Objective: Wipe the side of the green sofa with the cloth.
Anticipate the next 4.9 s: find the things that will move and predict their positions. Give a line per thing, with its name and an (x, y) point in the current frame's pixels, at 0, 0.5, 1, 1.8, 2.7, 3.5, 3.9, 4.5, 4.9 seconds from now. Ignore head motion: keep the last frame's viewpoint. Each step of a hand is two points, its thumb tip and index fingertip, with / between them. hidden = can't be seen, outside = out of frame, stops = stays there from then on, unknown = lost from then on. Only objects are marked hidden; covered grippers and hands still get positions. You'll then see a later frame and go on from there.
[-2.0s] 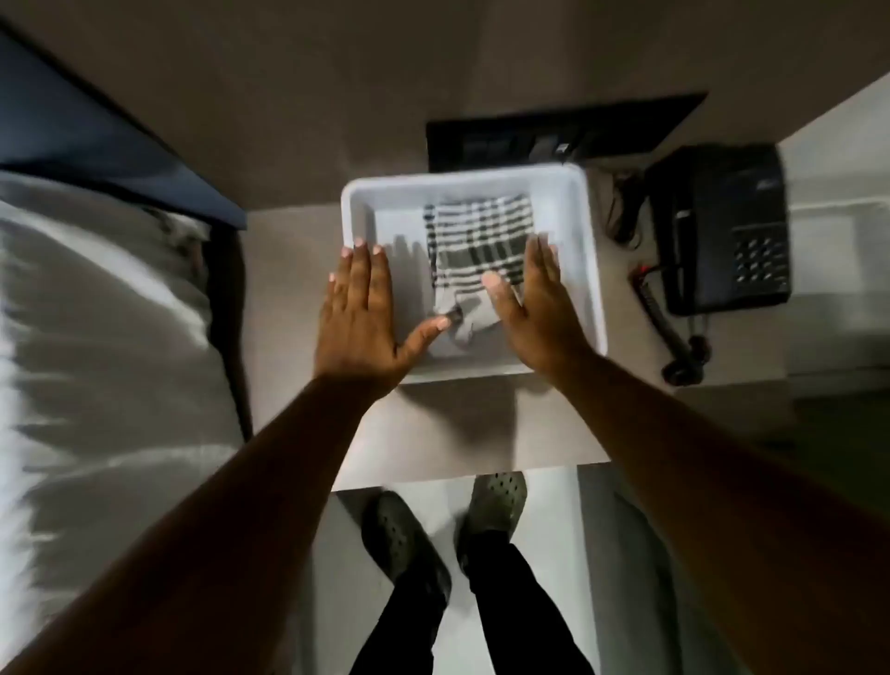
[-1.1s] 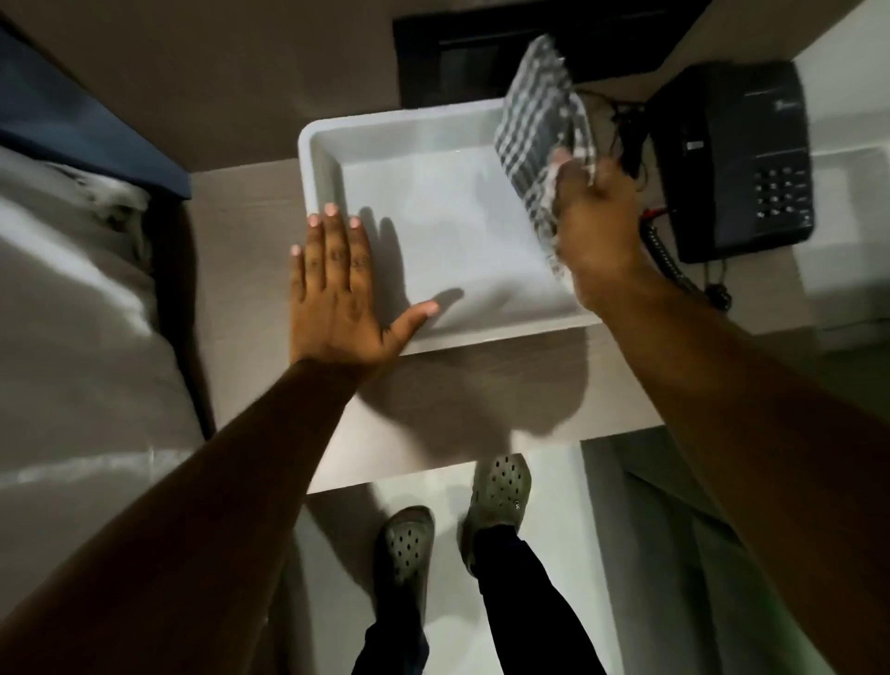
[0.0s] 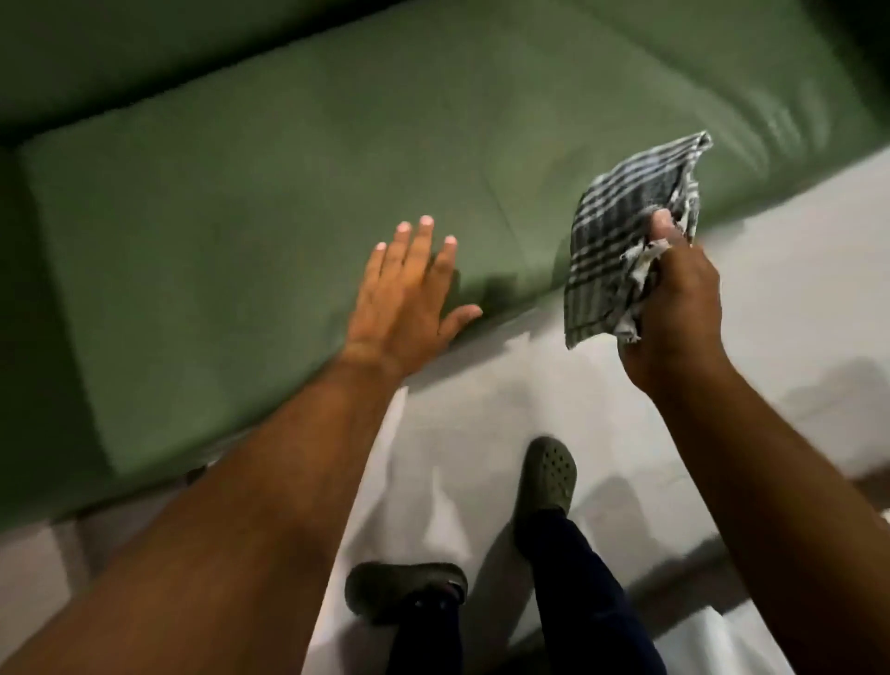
black and white checkered cloth: (626, 237) (813, 308) (776, 312) (762, 228) (714, 242) (705, 247) (774, 210) (746, 237) (608, 286)
left hand: (480, 303)/(450, 234) (699, 243)/(715, 201) (761, 210)/(827, 166) (780, 193)/(846, 130) (775, 193)/(838, 131) (772, 194)/(839, 134) (769, 195)/(834, 135) (785, 189)/(835, 132) (765, 209)/(811, 153)
right hand: (650, 219)/(627, 211) (813, 302)/(783, 310) (756, 311)/(746, 307) (750, 226)/(746, 214) (704, 233)/(696, 233) (701, 238)/(688, 243) (787, 195)/(779, 203) (727, 217)/(754, 226) (615, 275)/(607, 285)

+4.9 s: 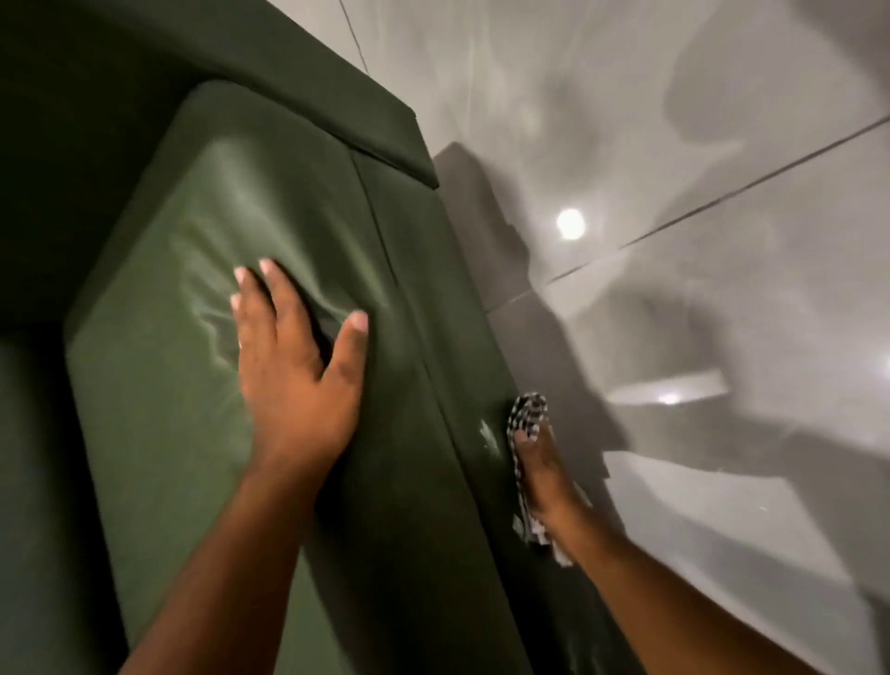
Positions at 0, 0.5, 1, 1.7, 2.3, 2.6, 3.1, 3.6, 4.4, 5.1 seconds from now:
black and white checkered cloth: (531, 459) (478, 388) (545, 510) (518, 412) (582, 576) outside (544, 496) (580, 659) (587, 674) (495, 433)
left hand: (361, 318)/(263, 254) (395, 431)/(298, 366) (396, 427)/(298, 364) (398, 428)/(300, 364) outside/(367, 590) outside/(365, 595) outside/(354, 611) outside/(360, 610) outside/(354, 613) (426, 452)/(318, 350)
right hand: (514, 428)/(534, 409) (441, 381)/(472, 332) (528, 482)/(543, 453) (503, 379)/(516, 360) (564, 563)/(580, 525) outside/(613, 639) (530, 500)/(536, 447) (549, 660)/(580, 600) (556, 667)/(585, 606) (470, 465)/(471, 401)

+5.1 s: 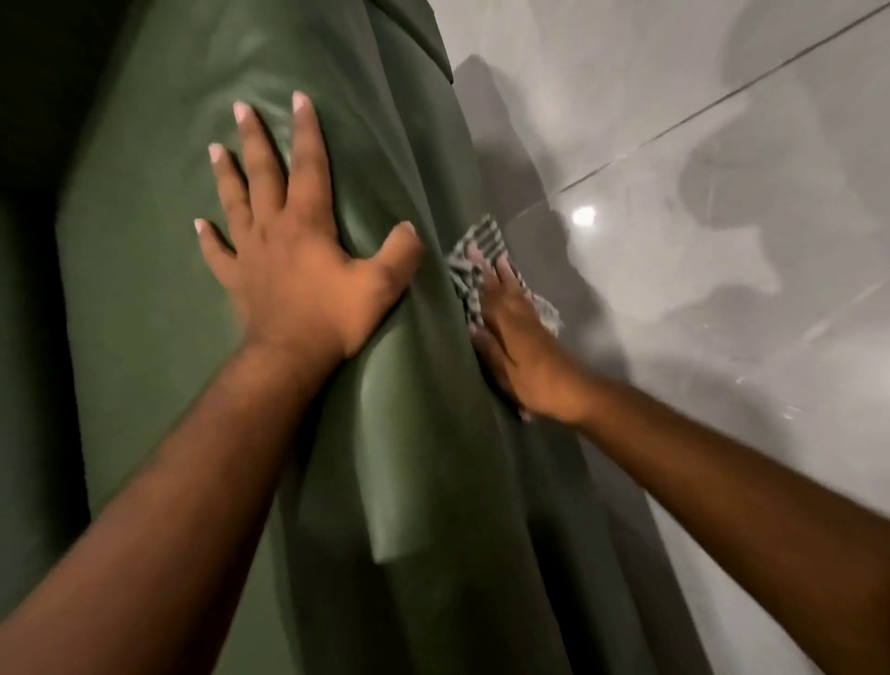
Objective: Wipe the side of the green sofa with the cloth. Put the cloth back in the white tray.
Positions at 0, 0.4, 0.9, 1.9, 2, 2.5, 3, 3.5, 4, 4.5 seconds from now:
black and white checkered cloth: (494, 285) (498, 299) (433, 78) (650, 528) (683, 579) hidden hidden hidden hidden hidden
left hand: (414, 229)/(301, 95) (408, 249)/(311, 121) (411, 247)/(313, 136) (395, 296)/(321, 208) (402, 414)/(318, 319) unknown
right hand: (464, 311)/(469, 258) (480, 352)/(489, 287) (410, 84)/(431, 63) (666, 463)/(606, 478) (703, 498)/(618, 505) unknown

